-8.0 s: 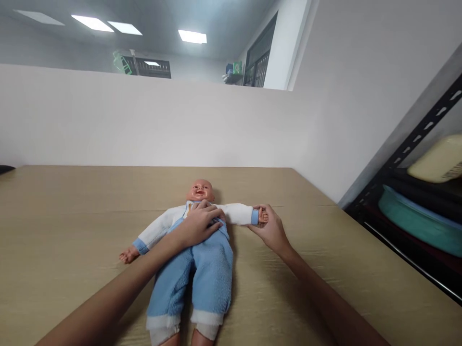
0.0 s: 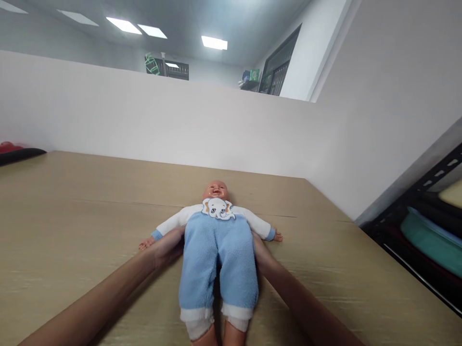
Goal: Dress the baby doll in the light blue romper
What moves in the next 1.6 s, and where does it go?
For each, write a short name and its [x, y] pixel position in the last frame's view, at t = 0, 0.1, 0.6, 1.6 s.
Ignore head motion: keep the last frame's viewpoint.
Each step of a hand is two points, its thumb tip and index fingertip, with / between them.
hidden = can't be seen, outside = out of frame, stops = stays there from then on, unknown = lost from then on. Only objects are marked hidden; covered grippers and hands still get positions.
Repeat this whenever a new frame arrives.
left hand: [202, 229]/[208, 234] [201, 229]/[205, 232] [191, 231]/[193, 227] [209, 229]/[211, 209]
right hand: [234, 225]/[229, 223] [238, 222]/[228, 226] [269, 233]/[269, 222] [246, 212]/[246, 196]

